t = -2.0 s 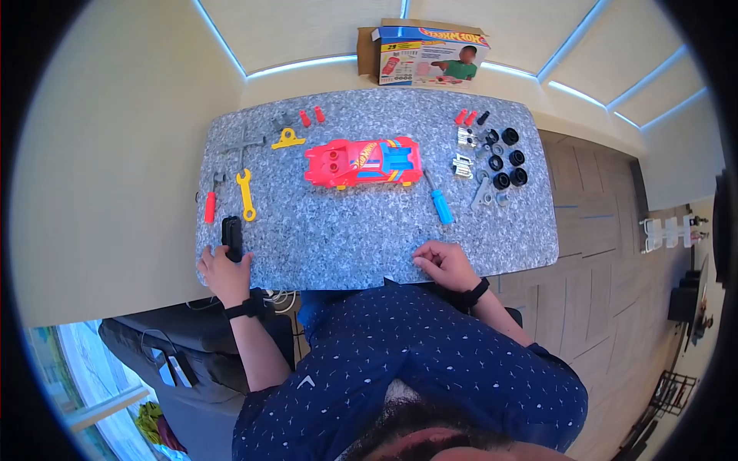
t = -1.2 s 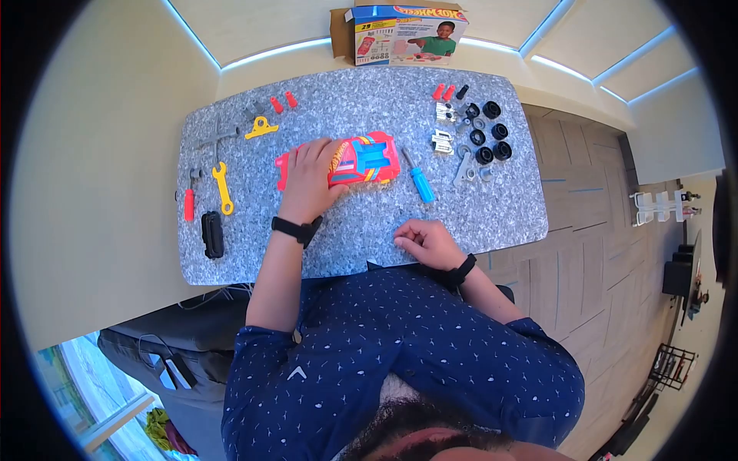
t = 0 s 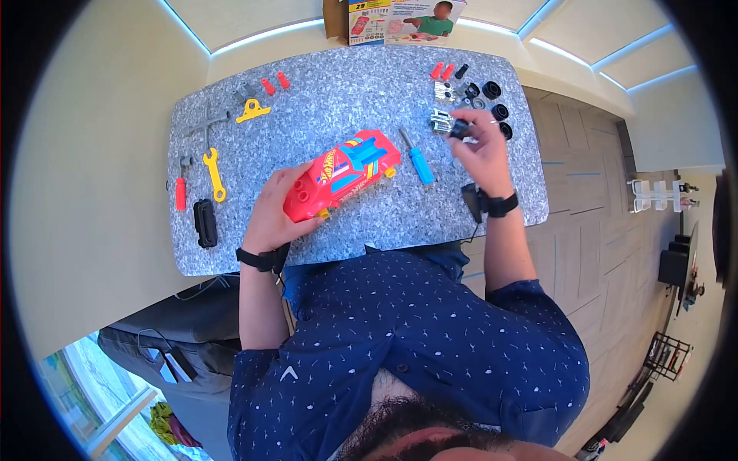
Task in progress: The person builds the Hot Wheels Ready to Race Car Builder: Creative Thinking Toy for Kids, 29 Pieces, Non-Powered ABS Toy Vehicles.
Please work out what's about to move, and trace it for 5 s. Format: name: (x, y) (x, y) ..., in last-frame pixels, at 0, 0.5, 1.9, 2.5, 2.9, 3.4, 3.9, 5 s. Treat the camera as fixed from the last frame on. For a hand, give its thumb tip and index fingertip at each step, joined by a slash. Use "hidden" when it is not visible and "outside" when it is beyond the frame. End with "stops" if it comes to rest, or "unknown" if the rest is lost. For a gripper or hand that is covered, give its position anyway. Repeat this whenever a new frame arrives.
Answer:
red toy car body: (341, 175) (336, 184) (355, 178) (354, 181) (357, 181) (355, 179) (349, 180) (348, 178)
small black wheel: (459, 129) (388, 172) (400, 148) (396, 146) (397, 149) (396, 148) stops
large black wheel: (505, 131) (505, 131) (356, 205) (339, 213) stops
black rim ring: (477, 118) (477, 118) (477, 118) (477, 118) (477, 118) (481, 123) (361, 194) (337, 217)
left hand: (320, 222)/(310, 165) (306, 209)/(314, 172) (330, 212)/(336, 190) (333, 225)/(335, 189) (328, 226)/(334, 195) (328, 224)/(333, 193) (329, 223)/(332, 189) (341, 239)/(327, 199)
right hand: (448, 140)/(453, 115) (397, 189)/(382, 159) (369, 229)/(354, 187) (382, 208)/(381, 172) (488, 130)/(494, 110) (483, 131)/(477, 118) (368, 194)/(363, 180) (346, 234)/(339, 212)

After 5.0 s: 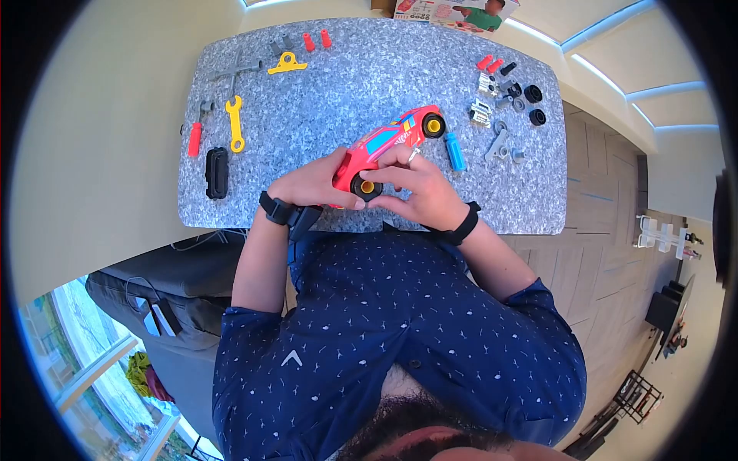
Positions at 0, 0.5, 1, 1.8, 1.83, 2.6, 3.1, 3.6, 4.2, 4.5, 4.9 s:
red toy car body: (382, 149) (381, 150) (383, 153) (382, 153) (382, 154) (383, 153) (361, 139) (372, 142) stops
blue-handled screwdriver: (452, 146) (452, 146) (452, 146) (452, 146) (452, 146) (454, 146) (458, 145) (403, 184) (412, 185) (405, 197) (409, 185)
small black wheel: (434, 126) (434, 127) (435, 130) (435, 133) (436, 133) (434, 129) (403, 103) (412, 105) (419, 110) (421, 113) (418, 108)
large black wheel: (367, 186) (365, 185) (359, 183) (360, 184) (360, 184) (362, 184) (349, 173) (362, 176) (369, 180) stops
black rim ring: (367, 187) (368, 187) (361, 184) (362, 184) (362, 184) (364, 184) (352, 174) (367, 179) (375, 183) stops
black plastic screw: (506, 98) (506, 98) (506, 98) (396, 187) (384, 194) (365, 185) (350, 173) (363, 181) (373, 181) stops
left hand: (363, 211)/(353, 167) (361, 211)/(353, 169) (353, 206)/(358, 164) (352, 205)/(361, 162) (352, 206)/(361, 163) (354, 206)/(359, 162) (349, 197)/(342, 158) (362, 199)/(350, 157) (371, 204)/(348, 164) stops
right hand: (371, 207)/(369, 182) (372, 209)/(372, 178) (521, 109)/(519, 92) (397, 199)/(379, 179) (389, 200)/(372, 181) (442, 149)/(462, 141) (457, 154)/(457, 138) (423, 201)/(416, 184) (411, 197)/(412, 166) (404, 211)/(409, 184) (418, 205)/(430, 178)

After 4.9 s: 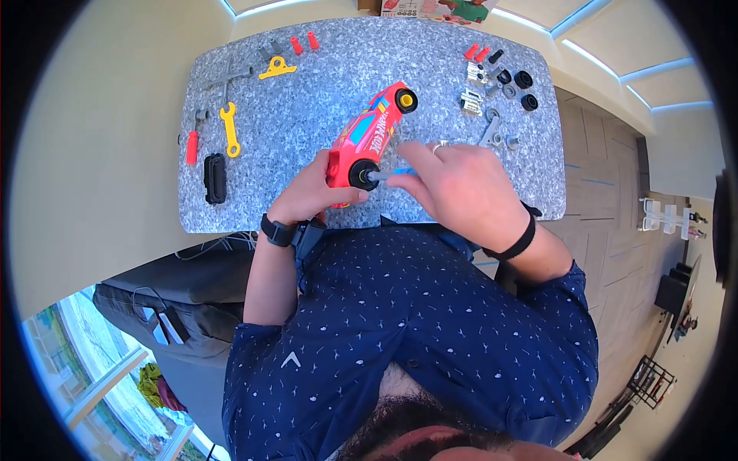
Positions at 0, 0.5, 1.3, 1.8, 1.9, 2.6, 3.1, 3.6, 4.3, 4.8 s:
red toy car body: (367, 137) (370, 136) (372, 136) (371, 137) (372, 138) (377, 165) (375, 159) (374, 173) (397, 183) (392, 172)
blue-handled screwdriver: (399, 174) (400, 175) (397, 181) (387, 179) (390, 180) (550, 101) (521, 90) (542, 78) (458, 198) (462, 177)
small black wheel: (406, 100) (409, 102) (411, 102) (411, 104) (411, 105) (429, 152) (427, 143) (433, 177) (436, 206) (436, 191)
large black wheel: (363, 175) (366, 175) (367, 176) (368, 178) (368, 178) (353, 200) (343, 185) (354, 211) (353, 206) (352, 203)
black rim ring: (366, 175) (368, 176) (369, 176) (370, 179) (371, 180) (354, 203) (343, 186) hidden hidden hidden
black plastic screw: (368, 176) (371, 177) (371, 177) (372, 180) (373, 181) (354, 204) (342, 187) hidden hidden hidden
left hand: (364, 197)/(346, 158) (368, 199)/(345, 160) (371, 200)/(343, 162) (369, 202)/(342, 162) (369, 202)/(343, 161) (346, 215)/(343, 159) (335, 184)/(342, 156) (329, 164)/(337, 150) (369, 226)/(373, 162) (360, 195)/(376, 148)
right hand: (410, 194)/(419, 166) (410, 188)/(408, 160) (409, 202)/(408, 170) (395, 193)/(411, 179) (405, 196)/(414, 182) (535, 103)/(545, 92) (506, 95)/(514, 78) (526, 80)/(536, 74) (441, 227)/(450, 166) (428, 203)/(433, 152)

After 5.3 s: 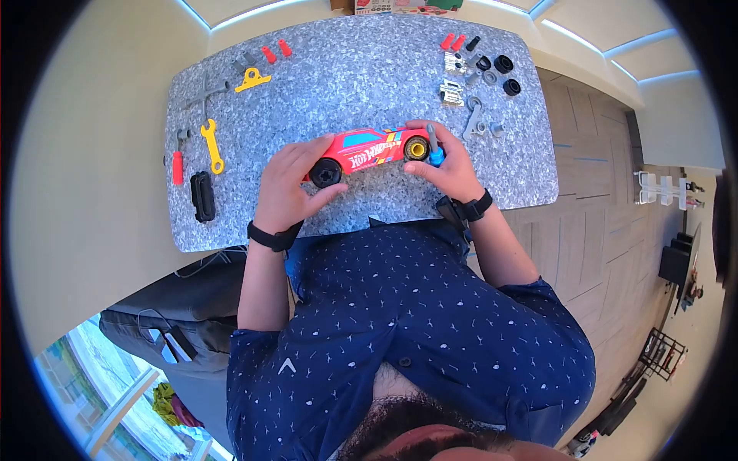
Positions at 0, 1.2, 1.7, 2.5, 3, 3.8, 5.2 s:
red toy car body: (364, 152) (337, 163) (336, 160) (318, 158) (319, 162) (331, 166) (328, 169)
blue-handled screwdriver: (436, 151) (494, 71) (534, 71) (414, 137) (401, 152) (458, 124) (446, 144)
small black wheel: (416, 149) (386, 166) (385, 157) (379, 155) (385, 162) (388, 166) (383, 159)
large black wheel: (325, 173) (296, 184) (306, 181) (290, 168) (293, 172) (293, 179) (291, 186)
black rim ring: (326, 174) (294, 185) (292, 180) (289, 170) (292, 173) (292, 180) (290, 187)
black plastic screw: (326, 175) hidden hidden (289, 171) (291, 174) (291, 181) (288, 188)
gray rim ring: (490, 77) hidden (510, 72) (384, 155) (383, 163) (387, 166) (383, 159)
gray plastic screw: (481, 128) (481, 128) (481, 128) (481, 128) (481, 128) hidden (388, 159)
left hand: (340, 188)/(331, 140) (297, 186)/(300, 144) (309, 181)/(311, 139) (388, 179)/(372, 135) (387, 178)/(376, 145) (387, 181)/(378, 147) (367, 169)/(369, 143)
right hand: (402, 170)/(411, 125) (487, 85)/(494, 71) (510, 73)/(508, 65) (389, 156)/(384, 144) (384, 161)/(378, 149) (438, 120)/(446, 95) (432, 158)/(432, 124)

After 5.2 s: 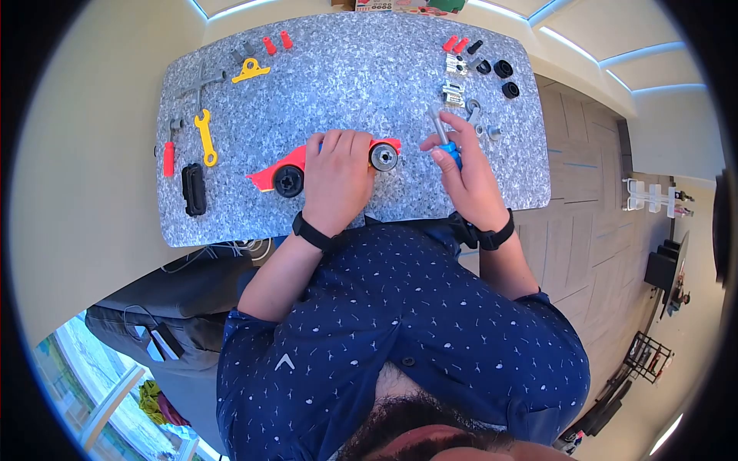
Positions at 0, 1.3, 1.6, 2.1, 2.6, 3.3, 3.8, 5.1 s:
red toy car body: (327, 165) (324, 166) (322, 165) (323, 166) (324, 169) (324, 167) (324, 167) (352, 135)
blue-handled screwdriver: (449, 145) (405, 162) (397, 165) (403, 162) (411, 165) (404, 172) (412, 170) (443, 163)
small black wheel: (384, 157) hidden hidden hidden hidden hidden hidden (368, 181)
large black wheel: (288, 181) (290, 183) (289, 182) (291, 183) (291, 185) (290, 184) (291, 183) (281, 161)
left hand: (367, 167)/(371, 140) (387, 165)/(388, 145) (380, 169)/(387, 150) (392, 170)/(398, 148) (391, 171)/(398, 152) (385, 169)/(395, 151) (387, 169)/(399, 151) (332, 160)/(286, 104)
right hand: (435, 158)/(436, 125) (387, 167)/(394, 146) (391, 185)/(371, 152) (400, 202)/(403, 168) (400, 187)/(403, 156) (397, 197)/(386, 156) (395, 200)/(394, 153) (411, 175)/(419, 129)

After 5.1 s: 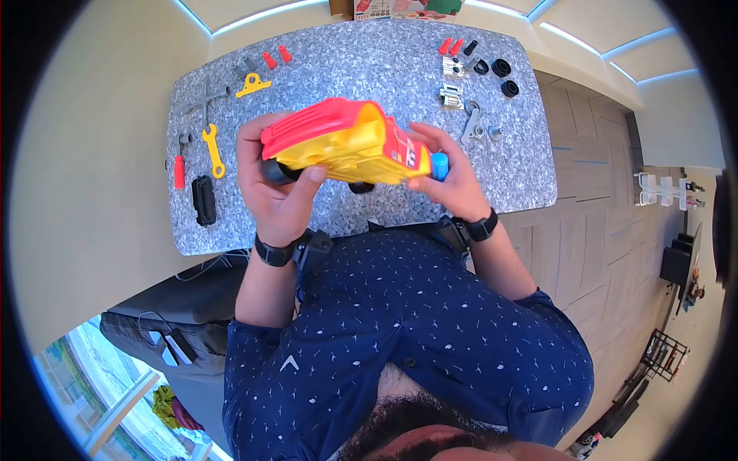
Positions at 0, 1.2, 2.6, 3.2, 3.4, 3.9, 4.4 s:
red toy car body: (344, 144) (391, 159) (384, 157) (380, 159) stops
blue-handled screwdriver: (438, 166) (514, 86) (482, 127) (504, 67) (521, 61) (453, 158) (494, 124)
small black wheel: (510, 89) (511, 88) (333, 189) (326, 190) (324, 187) stops
large black wheel: (500, 68) (500, 68) (500, 68) (499, 69) (504, 59) (417, 149) (418, 150)
left hand: (322, 168)/(276, 119) (352, 186)/(344, 167) (356, 186)/(343, 168) (347, 188)/(335, 171) stops
right hand: (407, 179)/(414, 133) (503, 93)/(509, 74) (447, 127)/(452, 96) (499, 76)/(497, 53) (499, 71)/(499, 51) (420, 170)/(422, 133) (479, 123)/(486, 104)

